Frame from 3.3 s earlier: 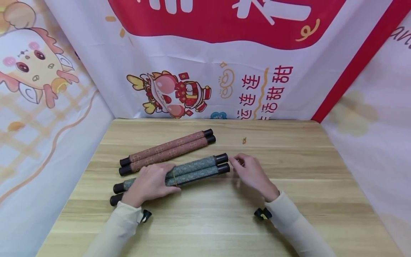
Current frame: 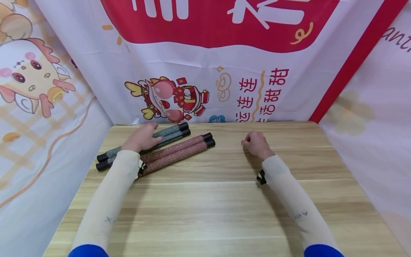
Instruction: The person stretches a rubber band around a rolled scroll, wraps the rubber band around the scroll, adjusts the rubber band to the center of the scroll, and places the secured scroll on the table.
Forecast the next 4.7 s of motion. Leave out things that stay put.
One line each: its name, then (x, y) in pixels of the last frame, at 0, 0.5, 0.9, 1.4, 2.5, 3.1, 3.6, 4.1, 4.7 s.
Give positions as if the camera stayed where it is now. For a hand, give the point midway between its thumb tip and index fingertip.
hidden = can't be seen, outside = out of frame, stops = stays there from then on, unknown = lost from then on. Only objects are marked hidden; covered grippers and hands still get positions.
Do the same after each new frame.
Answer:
yellow rubber band: (243, 145) (238, 143) (231, 146) (222, 152) (217, 160) (216, 157) (215, 156) (211, 160) (216, 161)
left hand: (158, 132) (181, 138) (198, 146) (210, 156) (213, 160) (205, 156) (202, 155) (209, 159) (213, 160)
right hand: (240, 143) (237, 143) (229, 146) (220, 153) (217, 160) (222, 159) (223, 157) (222, 153) (214, 160)

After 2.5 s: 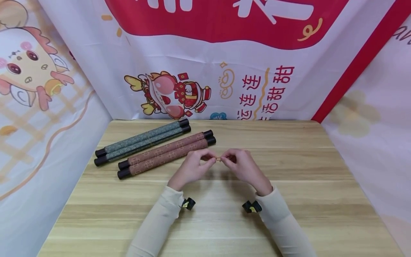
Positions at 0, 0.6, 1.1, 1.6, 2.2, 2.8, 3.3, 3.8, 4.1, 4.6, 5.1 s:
left hand: (214, 159) (206, 154) (203, 154) (210, 158) (214, 159) (214, 164) (212, 165) (209, 158) (215, 162) (213, 163) (215, 159)
right hand: (218, 159) (223, 158) (224, 156) (223, 152) (215, 159) (214, 163) (218, 165) (221, 160) (217, 162) (218, 164) (214, 161)

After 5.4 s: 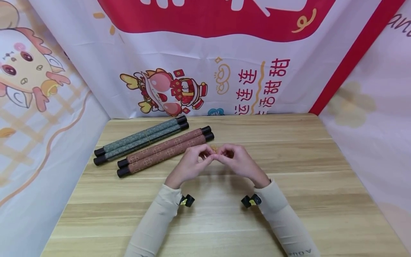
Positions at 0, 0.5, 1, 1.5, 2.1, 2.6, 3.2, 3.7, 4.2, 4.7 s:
yellow rubber band: (215, 151) (219, 151) (216, 155) (218, 159) (217, 152) (214, 152) (212, 150) (216, 145) (216, 147) (216, 155)
left hand: (212, 156) (212, 154) (207, 146) (215, 157) (206, 152) (206, 150) (209, 148) (211, 149) (209, 154) (215, 160)
right hand: (211, 156) (222, 153) (216, 165) (214, 161) (223, 152) (214, 157) (206, 150) (209, 140) (210, 142) (207, 145)

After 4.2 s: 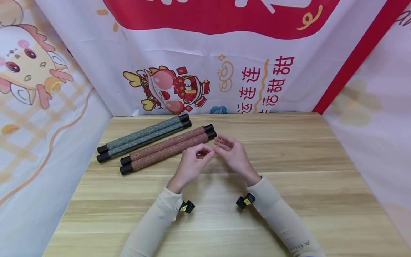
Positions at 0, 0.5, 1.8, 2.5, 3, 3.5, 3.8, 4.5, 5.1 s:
reddish-brown patterned scroll: (170, 148) (170, 148) (170, 148) (168, 149) (169, 150) (172, 152) (175, 158) (185, 165) (185, 166)
yellow rubber band: (218, 145) (219, 154) (226, 161) (229, 161) (229, 158) (229, 156) (227, 153) (222, 151) (226, 152)
left hand: (211, 153) (217, 158) (183, 143) (182, 143) (184, 146) (186, 148) (188, 154) (198, 163) (198, 164)
right hand: (212, 141) (210, 143) (218, 158) (221, 159) (222, 156) (222, 152) (221, 150) (218, 149) (223, 144)

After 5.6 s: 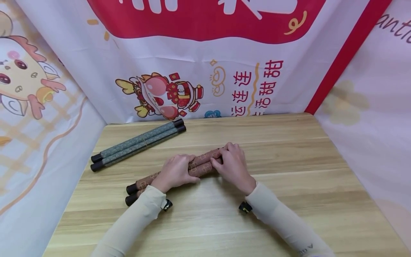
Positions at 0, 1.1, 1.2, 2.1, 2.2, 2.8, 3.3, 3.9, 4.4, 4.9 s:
reddish-brown patterned scroll: (181, 173) (179, 173) (179, 173) (180, 177) (179, 177) (161, 165) (159, 161) (169, 169) (160, 173) (171, 177)
yellow rubber band: hidden (214, 158) (214, 158) hidden hidden (205, 159) (202, 158) (203, 164) (208, 149) (206, 161)
left hand: (196, 170) (191, 170) (191, 171) (211, 161) (211, 159) (194, 150) (188, 140) (204, 148) (190, 151) (197, 163)
right hand: (212, 160) (214, 171) (212, 169) (202, 170) (202, 172) (214, 181) (210, 186) (200, 193) (222, 177) (211, 167)

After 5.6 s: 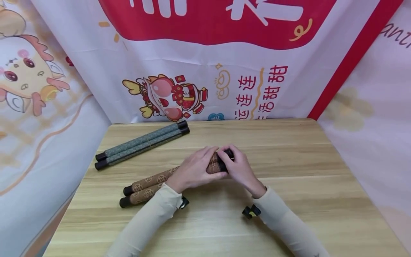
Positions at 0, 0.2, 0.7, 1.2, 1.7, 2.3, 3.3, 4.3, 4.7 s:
reddish-brown patterned scroll: (179, 176) (178, 177) (183, 175) (189, 173) (188, 175) (191, 174) (195, 172) (196, 174) (191, 174)
yellow rubber band: (211, 162) (211, 163) (211, 163) (210, 165) hidden hidden hidden (194, 174) (189, 174)
left hand: (220, 161) (222, 161) (214, 164) (213, 166) (222, 164) (216, 167) (212, 168) (195, 176) (190, 177)
right hand: (215, 151) (216, 150) (222, 149) (228, 148) (227, 149) (231, 150) (234, 149) (235, 152) (233, 152)

